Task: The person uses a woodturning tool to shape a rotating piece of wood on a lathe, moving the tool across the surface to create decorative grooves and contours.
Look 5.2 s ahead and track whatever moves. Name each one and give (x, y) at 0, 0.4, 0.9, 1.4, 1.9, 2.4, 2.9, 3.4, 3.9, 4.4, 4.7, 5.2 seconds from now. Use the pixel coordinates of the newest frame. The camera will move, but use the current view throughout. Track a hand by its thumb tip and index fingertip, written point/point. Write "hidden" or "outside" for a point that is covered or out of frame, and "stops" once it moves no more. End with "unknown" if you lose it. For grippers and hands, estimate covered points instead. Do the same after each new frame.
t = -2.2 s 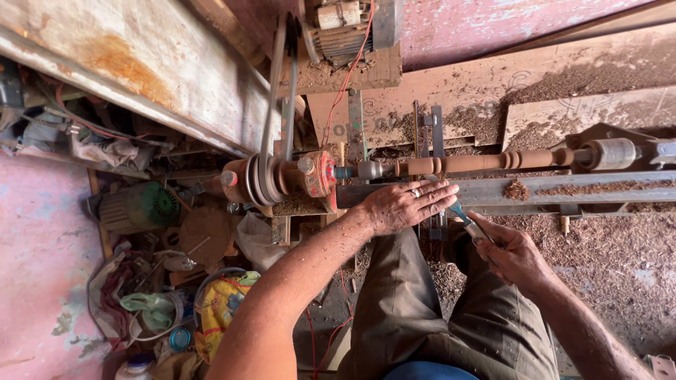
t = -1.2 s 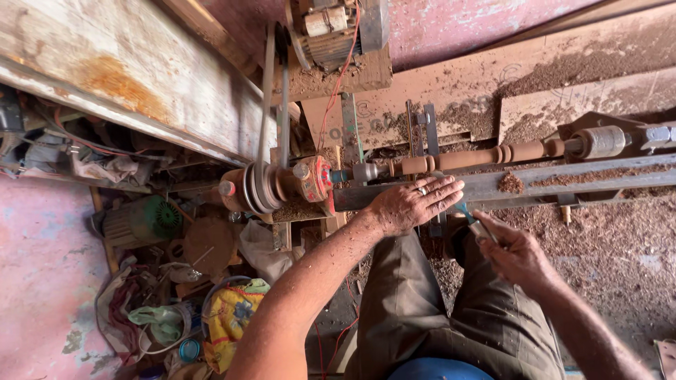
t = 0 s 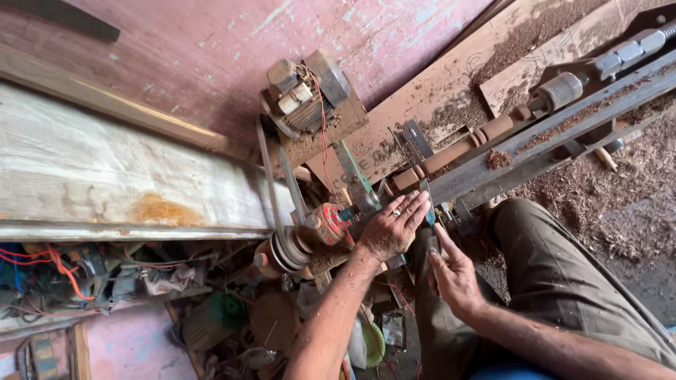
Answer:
turning chisel with blue neck: (431, 222) (428, 221) (496, 211) (496, 205) (503, 198) (504, 194) (511, 190) (529, 184) (522, 183) (499, 205) (488, 212) (517, 199)
left hand: (414, 218)/(425, 197) (412, 219)/(423, 197) (482, 219)/(494, 185) (469, 201)/(490, 182) (464, 202)/(495, 177) (461, 204)/(497, 173) (463, 203)/(500, 168) (486, 190)/(517, 164) (496, 179)/(510, 160) (484, 190)/(497, 174) (480, 197)/(493, 178) (474, 194)/(505, 172)
right hand: (431, 256)/(436, 226) (426, 252)/(434, 225) (494, 242)/(499, 211) (499, 233)/(498, 205) (514, 225)/(507, 201) (517, 223)/(509, 195) (531, 218)/(520, 194) (558, 211)/(540, 187) (546, 209)/(528, 185) (504, 230)/(500, 205) (484, 233)/(490, 208) (532, 224)/(524, 199)

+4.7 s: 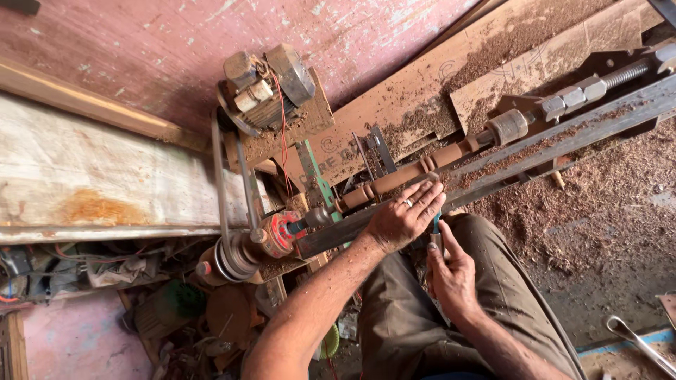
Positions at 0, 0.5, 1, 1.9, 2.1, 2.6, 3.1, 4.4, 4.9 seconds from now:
turning chisel with blue neck: (436, 227) (465, 215) (474, 198) (468, 210) (443, 219) (433, 227) (458, 216) (461, 216) (462, 232)
left hand: (430, 212)/(442, 195) (425, 208)/(455, 189) (424, 207)/(457, 182) (435, 210)/(455, 191) (436, 211)/(443, 196) (433, 213)/(440, 197) (427, 217)/(447, 193) (446, 203)/(455, 190) (440, 207)/(455, 199)
right hand: (431, 248)/(440, 222) (477, 241)/(473, 214) (494, 223)/(483, 196) (481, 249)/(474, 212) (440, 252)/(448, 222) (428, 253)/(438, 225) (463, 242)/(460, 218) (473, 242)/(469, 221) (465, 254)/(470, 221)

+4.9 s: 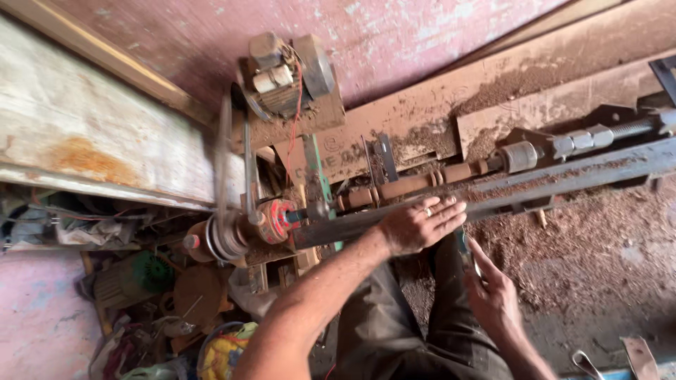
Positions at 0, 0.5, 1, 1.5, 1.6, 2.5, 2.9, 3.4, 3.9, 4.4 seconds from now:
turning chisel with blue neck: (464, 243) (443, 233) (439, 229) (450, 222) (452, 222) (436, 231) (527, 312) outside hidden hidden
left hand: (446, 215)/(462, 210) (424, 225)/(440, 208) (416, 219)/(437, 203) (405, 220)/(438, 201) (405, 221)/(438, 201) (414, 224)/(434, 204) (400, 213)/(404, 188) (413, 181)/(408, 171) (432, 313)/(436, 299) (503, 278)/(510, 276)
right hand: (464, 265)/(473, 233) (443, 262)/(449, 236) (437, 258)/(440, 233) (455, 246)/(448, 223) (460, 249)/(454, 228) (436, 263)/(440, 240) (523, 353)/(540, 333) outside unknown

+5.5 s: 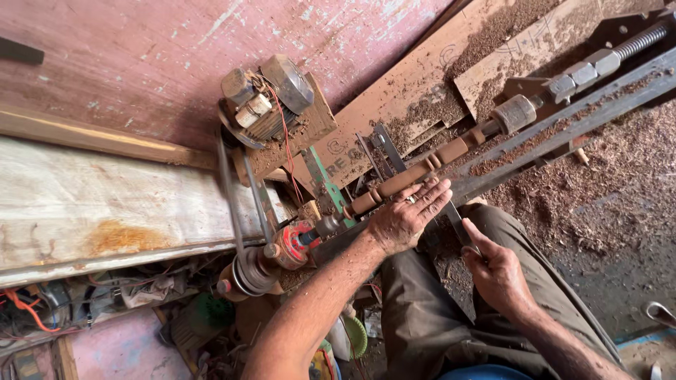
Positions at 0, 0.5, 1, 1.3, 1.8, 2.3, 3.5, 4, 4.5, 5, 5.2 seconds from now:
dark flat steel chisel: (459, 226) (467, 217) (474, 208) (473, 219) (473, 212) (486, 202) (475, 214) (477, 210) (466, 216) (466, 215) (460, 223)
left hand: (420, 210)/(448, 189) (421, 212)/(450, 186) (429, 209)/(454, 186) (429, 211)/(453, 186) (422, 211)/(455, 185) (427, 212)/(452, 186) (427, 211)/(449, 186) (432, 204)/(448, 184) (433, 208)/(444, 185) stops
right hand: (466, 254)/(466, 221) (480, 247)/(475, 215) (496, 240)/(483, 210) (486, 248)/(482, 216) (493, 243)/(485, 211) (514, 221)/(496, 197) (497, 244)/(483, 211) (506, 239)/(488, 207) (487, 246)/(475, 215) (488, 248)/(476, 214) (472, 256)/(467, 219)

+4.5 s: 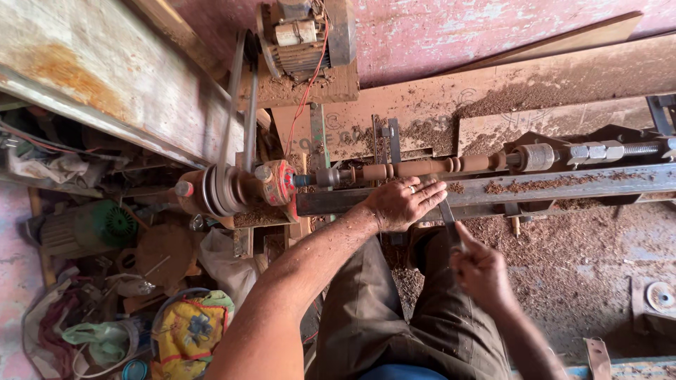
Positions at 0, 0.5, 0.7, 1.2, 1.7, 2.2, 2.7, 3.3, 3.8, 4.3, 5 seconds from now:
dark flat steel chisel: (450, 224) (450, 223) (442, 228) (456, 226) (459, 218) (449, 219) (435, 226) (436, 225) (454, 213) (457, 224) (460, 223)
right hand: (456, 256)/(456, 227) (456, 258)/(458, 227) (440, 260)/(449, 228) (462, 256)/(462, 226) (470, 248)/(464, 217) (451, 247)/(451, 216) (436, 252)/(439, 224) (431, 248)/(440, 222) (464, 240)/(458, 209) (452, 252)/(457, 223) (459, 256)/(464, 226)

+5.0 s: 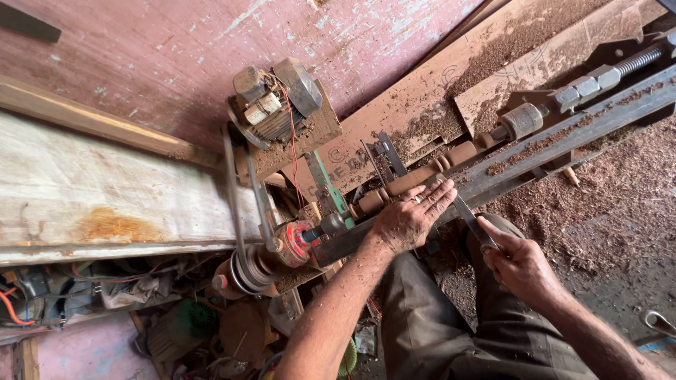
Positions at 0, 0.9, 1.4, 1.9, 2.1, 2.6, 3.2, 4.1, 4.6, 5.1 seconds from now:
dark flat steel chisel: (472, 222) (482, 217) (586, 327) hidden hidden hidden hidden hidden hidden hidden
long flat steel skew chisel: hidden hidden hidden (542, 267) (466, 222) (477, 229) (482, 217) (486, 215) (485, 225) (491, 260)
left hand: (427, 212)/(453, 190) (426, 214)/(448, 192) (439, 217)/(440, 205) (556, 306)/(560, 306) (484, 245)/(486, 241) (431, 223)/(452, 201) (432, 211)/(457, 193) (432, 215)/(459, 191) (432, 214)/(460, 197) (451, 221)/(464, 210)
right hand: (483, 255)/(480, 221) (501, 242)/(489, 215) (585, 360)/(590, 340) (583, 334)/(600, 306) (479, 277)/(483, 243) (488, 262)/(487, 235) (498, 252)/(496, 225) (507, 250)/(502, 220) (500, 260)/(498, 232) (505, 262)/(479, 256)

